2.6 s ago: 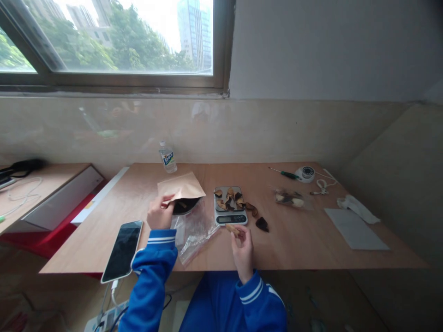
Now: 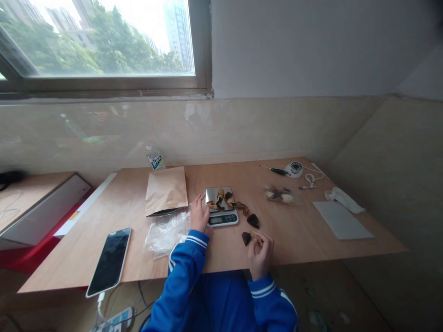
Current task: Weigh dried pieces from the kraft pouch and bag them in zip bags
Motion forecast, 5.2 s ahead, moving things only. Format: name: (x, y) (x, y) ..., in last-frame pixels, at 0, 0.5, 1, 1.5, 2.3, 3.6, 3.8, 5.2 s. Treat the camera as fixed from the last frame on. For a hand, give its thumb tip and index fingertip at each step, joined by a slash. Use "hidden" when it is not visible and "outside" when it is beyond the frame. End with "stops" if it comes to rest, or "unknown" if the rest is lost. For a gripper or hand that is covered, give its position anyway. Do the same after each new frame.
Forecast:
clear zip bag: (172, 235) (172, 235) (172, 235) (172, 235) (172, 235) (172, 235) (172, 235) (183, 233)
thin-stemmed dried mushroom: (257, 239) (255, 234) (209, 192) (213, 196) stops
curled tan dried mushroom: (211, 206) (201, 211) (204, 226) (206, 225) hidden hidden hidden hidden
dark-capped dried mushroom: (253, 220) (253, 220) (253, 220) (253, 220) (253, 220) (253, 220) (259, 212) (262, 211)
left hand: (207, 205)/(207, 197) (199, 212)/(198, 210) (199, 226)/(199, 225) (198, 226)/(199, 225) unknown
right hand: (257, 239)/(255, 234) (255, 237)/(254, 231) (209, 191)/(206, 187) (242, 209)/(237, 204) (245, 232)/(241, 229) (232, 234)/(227, 235) (253, 224)/(249, 222) (225, 205)/(227, 201)

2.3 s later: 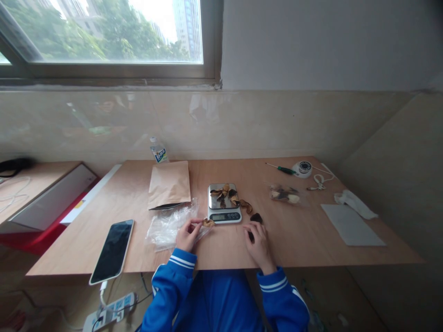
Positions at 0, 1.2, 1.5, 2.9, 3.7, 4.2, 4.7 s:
clear zip bag: (176, 231) (176, 231) (176, 231) (184, 229) (195, 230) stops
bunch of dried mushroom pieces: (226, 194) (226, 194) (226, 194) (223, 197) (221, 196) (223, 195) (202, 217)
dark-capped dried mushroom: (256, 218) (256, 218) (263, 212) (267, 211) stops
right hand: (247, 231)/(243, 228) (234, 232)/(228, 233) (256, 223)/(252, 221) (229, 202)/(231, 198) (219, 201)/(218, 192) (221, 196)/(221, 191) (191, 223)/(196, 217)

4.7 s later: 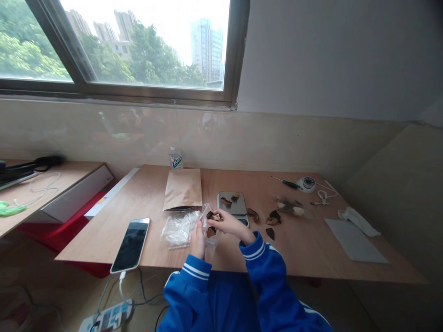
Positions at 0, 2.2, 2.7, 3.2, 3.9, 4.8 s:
clear zip bag: (210, 230) (211, 231) (215, 236) (214, 235) (220, 242) (223, 244)
bunch of dried mushroom pieces: (215, 219) (212, 231) (216, 234) (214, 235) (220, 240) (223, 253)
right hand: (206, 222)/(210, 218) (224, 222)/(225, 222) (227, 227)/(227, 230) (229, 226)/(226, 225) (225, 230)/(219, 224) (236, 220)/(233, 217)

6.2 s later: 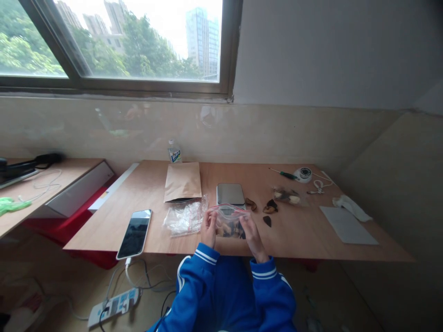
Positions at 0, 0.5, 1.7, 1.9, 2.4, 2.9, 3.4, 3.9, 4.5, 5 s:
left hand: (215, 213)/(215, 214) (213, 213)/(213, 215) (212, 213)/(211, 214) (215, 215)/(214, 215) (216, 217)/(216, 219) (223, 219)/(224, 220) (219, 220)/(219, 218) (226, 223)/(227, 224) (221, 220)/(222, 221) (221, 220)/(221, 222)
right hand: (242, 217)/(236, 214) (245, 219)/(240, 214) (255, 217)/(249, 217) (248, 220)/(245, 216) (250, 219)/(248, 218) (229, 216)/(227, 222) (234, 217)/(232, 225) (233, 219)/(231, 227) (233, 219)/(231, 221) (239, 220)/(233, 224)

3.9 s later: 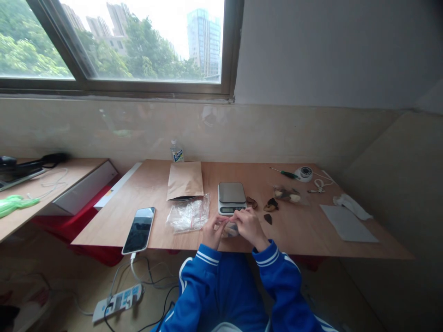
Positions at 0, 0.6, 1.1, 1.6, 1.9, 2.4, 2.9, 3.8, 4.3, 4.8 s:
clear zip bag: (230, 227) (230, 225) (230, 226) (231, 224) (229, 224) (231, 223) (233, 224) (299, 202) (295, 210) (295, 210)
bunch of dried mushroom pieces: (230, 230) (231, 226) (231, 227) (231, 225) (229, 226) (232, 225) (233, 226) (274, 217) (297, 211) (297, 211)
dark-capped dried mushroom: (271, 205) (271, 205) (271, 205) (271, 205) (271, 205) (271, 205) (271, 205) (271, 205) (270, 204) (250, 187)
left hand: (227, 220)/(228, 220) (222, 217)/(223, 218) (222, 217)/(222, 219) (222, 217)/(223, 217) (219, 215)/(220, 217) (221, 213)/(220, 215) (221, 215)/(218, 219) (222, 221)/(224, 222) stops
right hand: (234, 216)/(232, 223) (234, 216)/(232, 218) (239, 217)/(234, 220) (242, 215)/(234, 218) (237, 217)/(237, 220) (242, 215)/(237, 215) (249, 215)/(245, 217) (288, 196)/(291, 192) (265, 205)/(264, 198) (246, 186)/(247, 188)

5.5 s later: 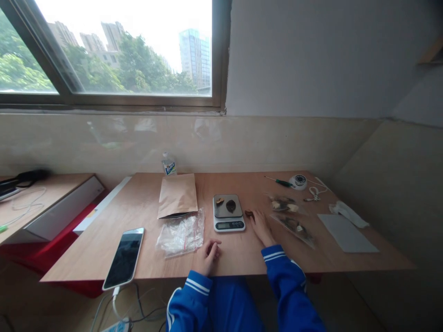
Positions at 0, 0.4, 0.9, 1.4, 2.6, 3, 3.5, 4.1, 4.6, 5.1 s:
curved brown dried mushroom: (249, 214) (226, 203) (223, 212) stops
small dark mushroom cap: (267, 233) (267, 233) (256, 216) (246, 201) (243, 205) (246, 202) (247, 200) (249, 200) (249, 199) (228, 200)
left hand: (217, 243)/(220, 244) (216, 242)/(219, 243) (216, 242)/(219, 243) (216, 242)/(219, 243) (217, 241)/(220, 241) (229, 218)/(227, 206) (196, 227)/(197, 218) (178, 222)/(177, 213) (179, 207)/(172, 200) unknown
right hand: (252, 216)/(247, 210) (230, 205)/(224, 199) (259, 230)/(256, 222) (246, 199)/(244, 197) (245, 206)/(241, 201) (249, 205)/(246, 202) (246, 200)/(248, 198) (251, 206)/(248, 202) (246, 197)/(246, 196) (251, 205)/(247, 204)

